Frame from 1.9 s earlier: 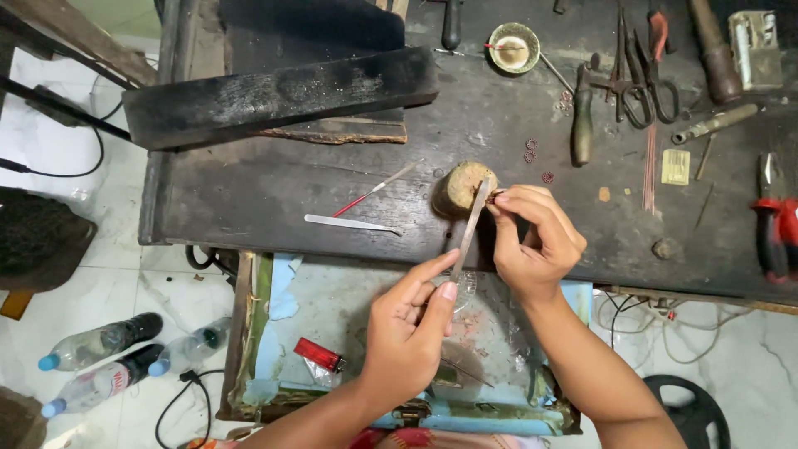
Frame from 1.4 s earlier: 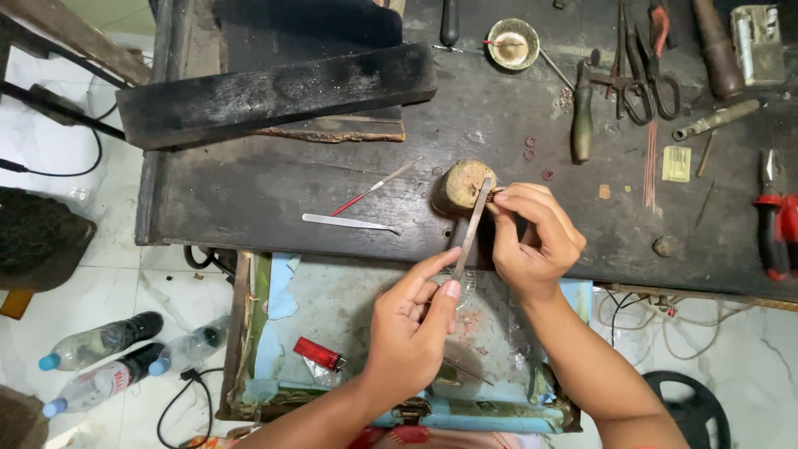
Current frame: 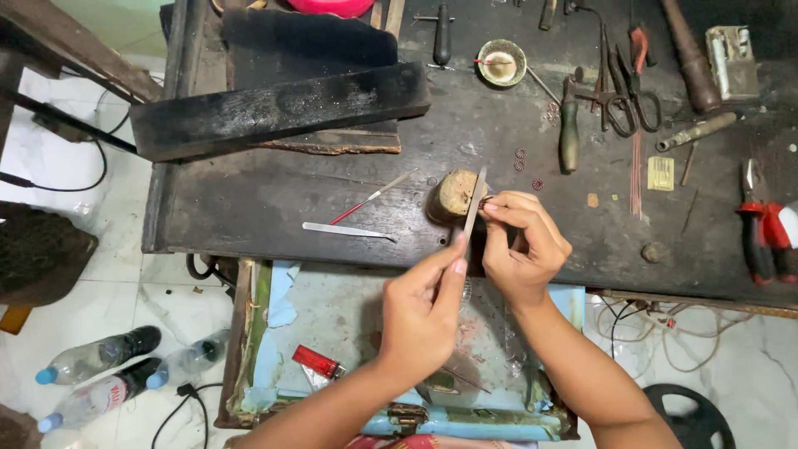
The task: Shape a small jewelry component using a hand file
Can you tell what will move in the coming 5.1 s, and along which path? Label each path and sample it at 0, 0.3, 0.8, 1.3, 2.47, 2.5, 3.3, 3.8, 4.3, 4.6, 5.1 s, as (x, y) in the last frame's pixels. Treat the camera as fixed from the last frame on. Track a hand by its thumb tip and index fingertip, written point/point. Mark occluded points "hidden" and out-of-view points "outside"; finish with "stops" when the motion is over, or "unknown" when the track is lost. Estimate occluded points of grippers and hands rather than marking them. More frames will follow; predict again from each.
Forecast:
flat metal hand file: (471, 213) (468, 182) (483, 169) (483, 165) (475, 167) (471, 175) (475, 191) (472, 199) (473, 200) (468, 178) (470, 174)
left hand: (461, 267)/(463, 240) (457, 239)/(463, 212) (470, 217)/(477, 192) (470, 217)/(478, 191) (463, 228)/(469, 204) (459, 236)/(465, 211) (461, 241)/(470, 218) (456, 249)/(467, 227) (457, 251)/(466, 226) (451, 237)/(460, 209) (455, 235)/(463, 206)
right hand: (497, 205)/(489, 214) (496, 205)/(489, 213) (500, 207)/(488, 212) (485, 199)/(486, 211) (500, 208)/(488, 213) (502, 209)/(489, 213) (484, 198)/(485, 212) stops

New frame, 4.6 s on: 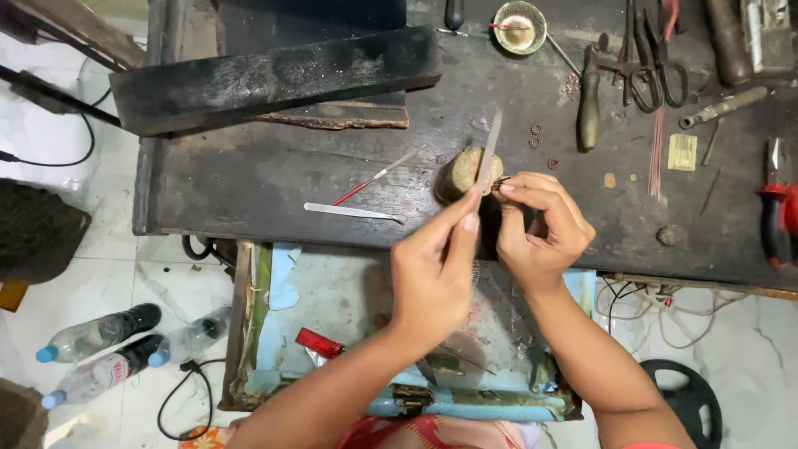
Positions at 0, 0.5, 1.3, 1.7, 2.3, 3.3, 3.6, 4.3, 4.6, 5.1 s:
flat metal hand file: (487, 156) (490, 151) (497, 157) (485, 203) (492, 173) (484, 202) (493, 150) (491, 176) (487, 154) (498, 146)
left hand: (468, 220)/(478, 189) (471, 217)/(481, 186) (483, 213)/(489, 190) (474, 264)/(475, 237) (481, 228)/(486, 199) (468, 255)/(472, 227) (475, 207)/(481, 174) (481, 240)/(484, 212) (477, 220)/(477, 191) (479, 199)/(486, 169)
right hand: (504, 176)/(503, 194) (503, 177)/(503, 193) (518, 187)/(507, 195) (517, 185)/(510, 196) (505, 176)/(502, 193) (515, 182)/(507, 196) (508, 179)/(504, 194) stops

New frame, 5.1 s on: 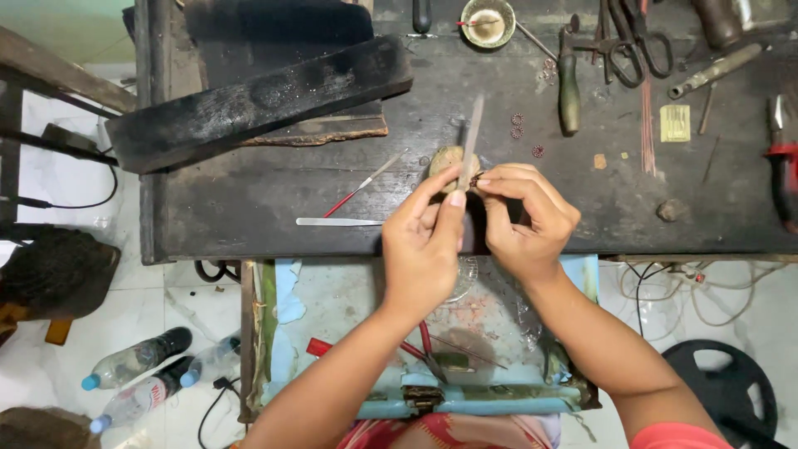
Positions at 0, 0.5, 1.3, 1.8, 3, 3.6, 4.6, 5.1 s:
flat metal hand file: (470, 142) (470, 176) (481, 180) (482, 182) (465, 202) (472, 162) (468, 181) (471, 151)
small copper jewelry piece: (476, 180) (489, 266) (492, 268) (491, 265) (477, 182) stops
left hand: (458, 196)/(462, 166) (475, 268)/(475, 255) (479, 274)/(477, 261) (473, 268)/(479, 261) (455, 264)/(460, 231) (455, 218)/(463, 190) (463, 247)/(465, 217) (460, 206)/(465, 175)
right hand: (484, 175)/(482, 188) (493, 271)/(501, 268) (497, 273)/(498, 261) (495, 271)/(498, 261) (485, 183)/(484, 190) (480, 178)/(482, 189) stops

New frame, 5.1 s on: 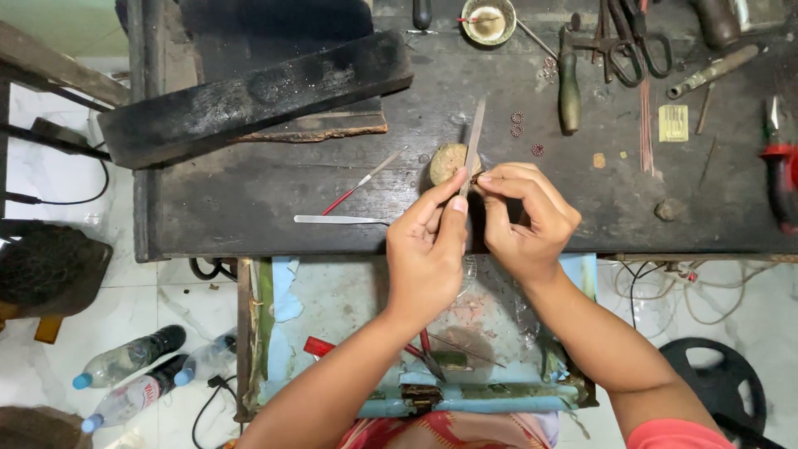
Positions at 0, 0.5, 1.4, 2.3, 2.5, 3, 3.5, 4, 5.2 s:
flat metal hand file: (473, 147) (449, 179) (434, 190) (444, 175) (448, 165) (452, 194) (451, 197) (450, 200) (465, 187)
small copper jewelry piece: (476, 178) (481, 185) (456, 263) (482, 223) (495, 185) (483, 177) stops
left hand: (461, 203)/(465, 172) (439, 248)/(438, 214) (448, 266)/(449, 255) (441, 273)/(441, 250) (429, 248)/(427, 213) (428, 255)/(434, 227) (430, 255)/(436, 227) (429, 255)/(437, 231) (454, 243)/(458, 212)
right hand: (483, 172)/(482, 186) (479, 188)/(484, 196) (461, 266)/(466, 262) (486, 223)/(493, 223) (501, 185)/(506, 189) (490, 178)/(492, 184) (487, 178)/(489, 185) stops

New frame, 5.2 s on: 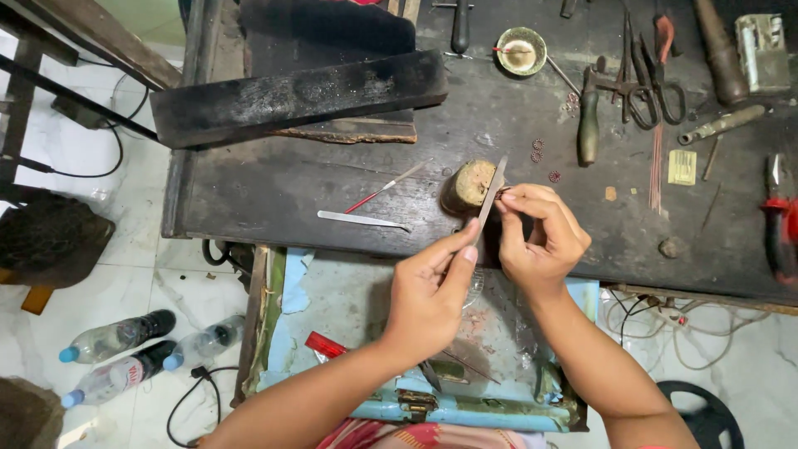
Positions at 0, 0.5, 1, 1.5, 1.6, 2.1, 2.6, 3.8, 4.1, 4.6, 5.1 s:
flat metal hand file: (487, 202) (485, 210) (477, 211) (466, 226) (482, 211) (499, 195) (483, 220) (486, 224) (485, 222) (481, 213) (490, 211)
left hand: (472, 253)/(477, 226) (472, 257)/(477, 225) (465, 253)/(466, 226) (451, 282)/(457, 253) (470, 264)/(476, 236) (484, 245)/(492, 219) (464, 271)/(475, 241) (468, 277)/(477, 246) (466, 277)/(474, 244) (468, 270)/(474, 235) (475, 263)/(484, 230)
right hand: (506, 196)/(507, 204) (517, 202)/(508, 209) (522, 202)/(513, 206) (505, 195)/(499, 205) (512, 201)/(508, 207) (510, 194)/(510, 205) (512, 204)/(507, 214) (515, 200)/(516, 207) (515, 199)/(514, 206) (517, 200)/(514, 208) (509, 194)/(511, 205)

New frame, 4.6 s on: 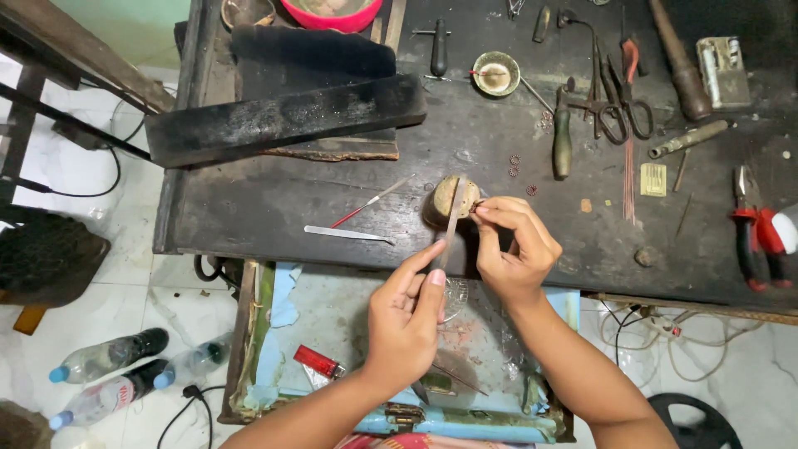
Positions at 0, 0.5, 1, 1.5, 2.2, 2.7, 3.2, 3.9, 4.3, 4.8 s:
left hand: (440, 276)/(446, 243) (448, 270)/(456, 238) (441, 270)/(447, 241) (443, 275)/(447, 243) (450, 276)/(455, 248) (448, 281)/(454, 256) (445, 284)/(451, 258) (452, 270)/(456, 244) (446, 293)/(450, 264) (450, 285)/(454, 259)

